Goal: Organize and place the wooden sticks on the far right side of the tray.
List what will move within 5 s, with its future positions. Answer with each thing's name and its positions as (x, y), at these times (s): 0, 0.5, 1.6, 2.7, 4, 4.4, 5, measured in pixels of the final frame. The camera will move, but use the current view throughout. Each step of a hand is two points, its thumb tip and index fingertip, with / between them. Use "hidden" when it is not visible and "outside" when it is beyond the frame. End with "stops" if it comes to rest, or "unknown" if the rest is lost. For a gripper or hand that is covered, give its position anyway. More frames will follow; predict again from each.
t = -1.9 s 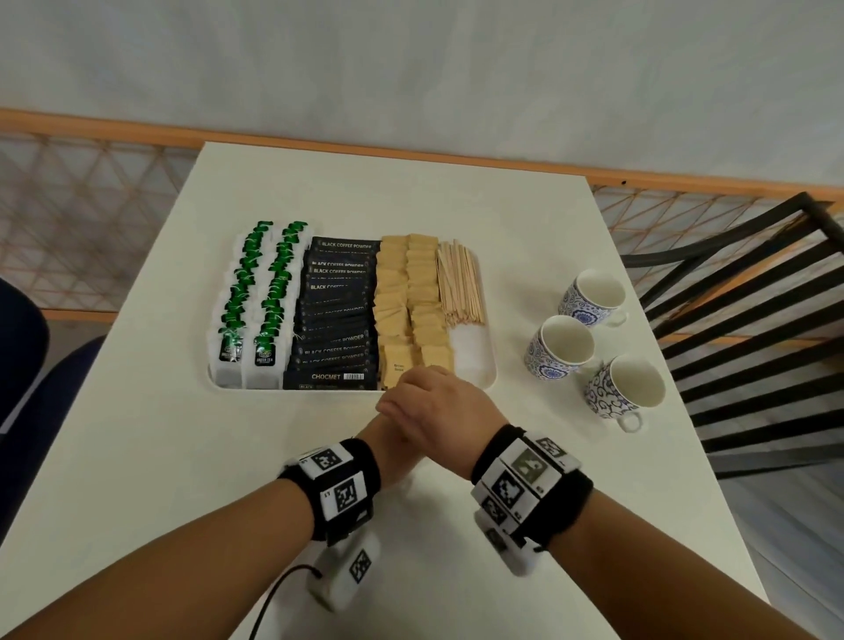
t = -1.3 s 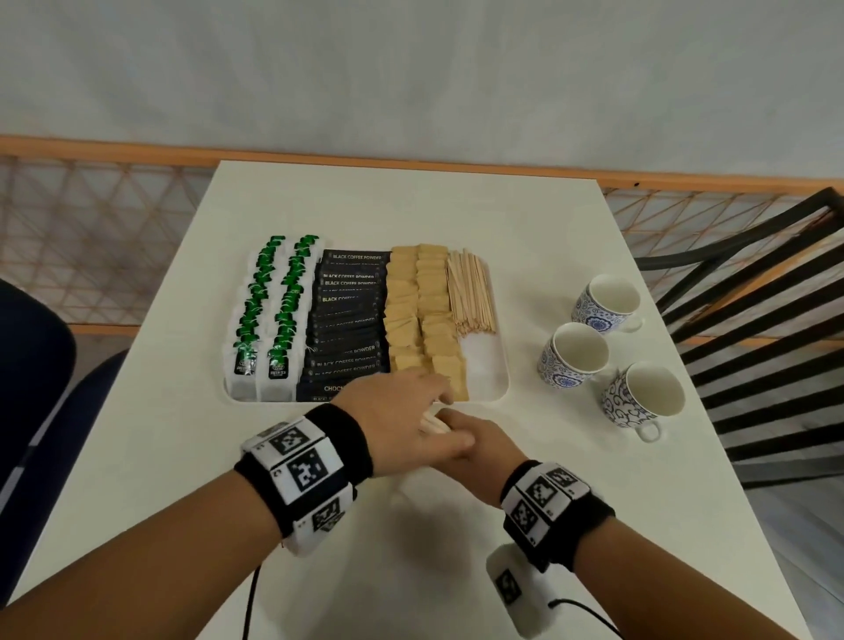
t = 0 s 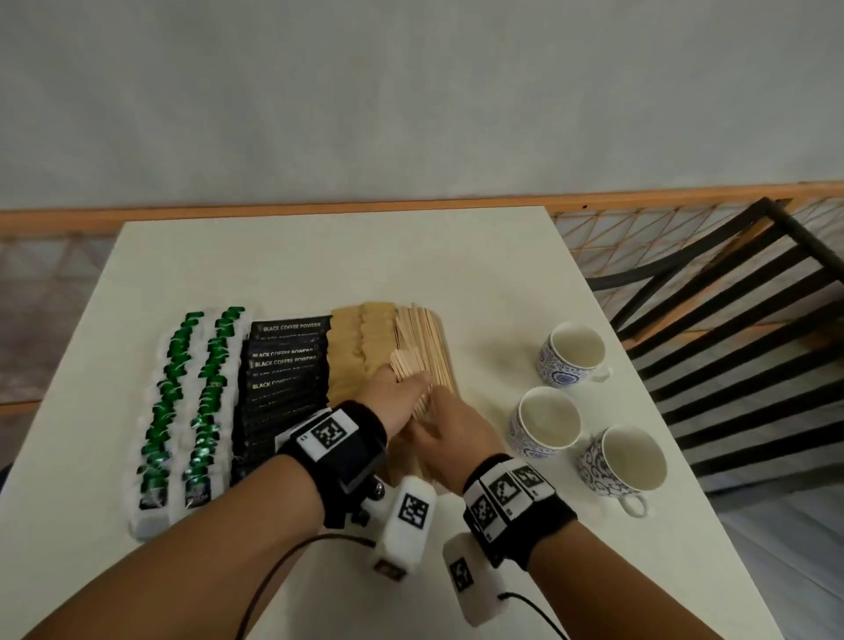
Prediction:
bundle of wooden stir sticks: (415, 389) (421, 403) (434, 416) (435, 424) (445, 440) (435, 422) (438, 438)
left hand: (429, 366)/(424, 368) (428, 369)/(433, 386) (402, 372)/(422, 342) (384, 353)/(391, 313) (457, 419)/(469, 375) (406, 370)/(435, 333) (449, 387)/(464, 349)
right hand: (401, 414)/(422, 412) (419, 407)/(437, 416) (457, 422)/(460, 397) (462, 443)/(455, 410) (474, 445)/(469, 418) (451, 440)/(445, 407) (453, 447)/(456, 410)

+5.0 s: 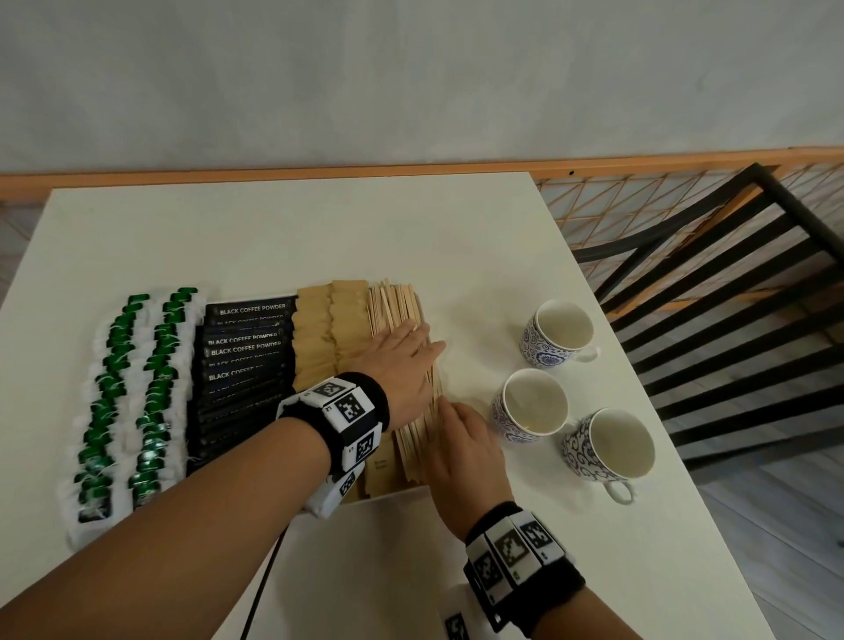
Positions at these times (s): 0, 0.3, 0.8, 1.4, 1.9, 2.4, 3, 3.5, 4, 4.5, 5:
left hand: (428, 374)/(444, 332) (424, 375)/(435, 335) (392, 375)/(412, 341) (373, 366)/(391, 332) (376, 376)/(399, 335) (356, 344)/(379, 308) (365, 291)/(388, 274) (391, 294)/(414, 271) (394, 295)/(407, 273) (393, 293)/(406, 276) (386, 283)/(407, 266)
right hand: (433, 439)/(436, 397) (436, 440)/(443, 395) (458, 472)/(452, 434) (458, 457)/(461, 430) (451, 445)/(450, 425) (429, 439)/(454, 389) (397, 490)/(440, 396) (397, 488)/(436, 400) (403, 499)/(448, 400) (432, 483)/(448, 410) (437, 465)/(447, 407)

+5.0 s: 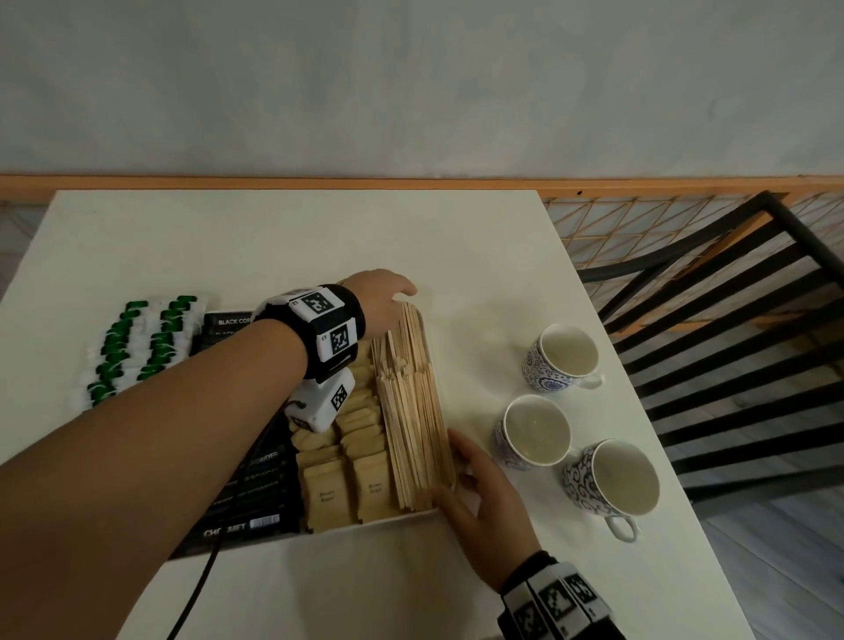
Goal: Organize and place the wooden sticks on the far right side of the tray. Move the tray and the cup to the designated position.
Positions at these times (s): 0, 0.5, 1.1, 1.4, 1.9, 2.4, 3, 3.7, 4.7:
white tray of coffee supplies: (259, 414) (259, 414) (266, 418) (266, 415) (245, 333) (238, 272) (235, 262) stops
left hand: (390, 300)/(411, 283) (22, 544)/(17, 481) (47, 563)/(64, 547) (64, 544)/(70, 539) (56, 432)/(52, 438) (73, 350)/(70, 356) (78, 361)/(73, 344) (332, 448)/(313, 404) (556, 466)/(513, 396)
right hand: (434, 492)/(447, 431) (453, 515)/(459, 469) (452, 499)/(438, 485) (446, 484)/(440, 476) (408, 389)/(400, 387) (388, 323)/(382, 320) (382, 318)/(397, 305) (439, 422)/(437, 379) (593, 514)/(612, 429)

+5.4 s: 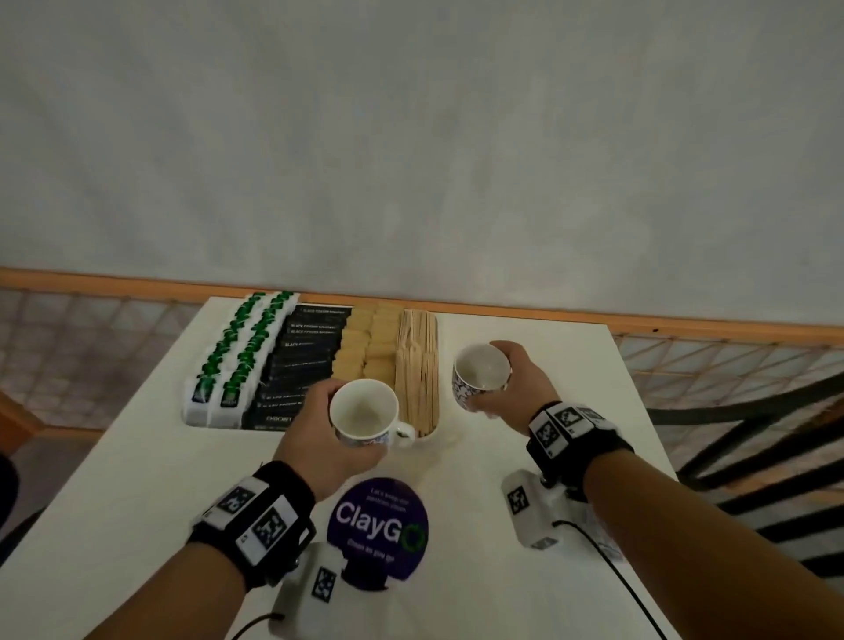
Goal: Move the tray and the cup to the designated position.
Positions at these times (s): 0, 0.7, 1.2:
cup with blue medallion pattern: (364, 414) (395, 370) (426, 369)
cup with dark floral pattern: (480, 375) (461, 324) (460, 323)
left hand: (388, 445)/(353, 386) (416, 395)/(390, 343) (447, 393)/(420, 343)
right hand: (468, 399)/(490, 350) (453, 343)/(473, 302) (478, 346)/(483, 348)

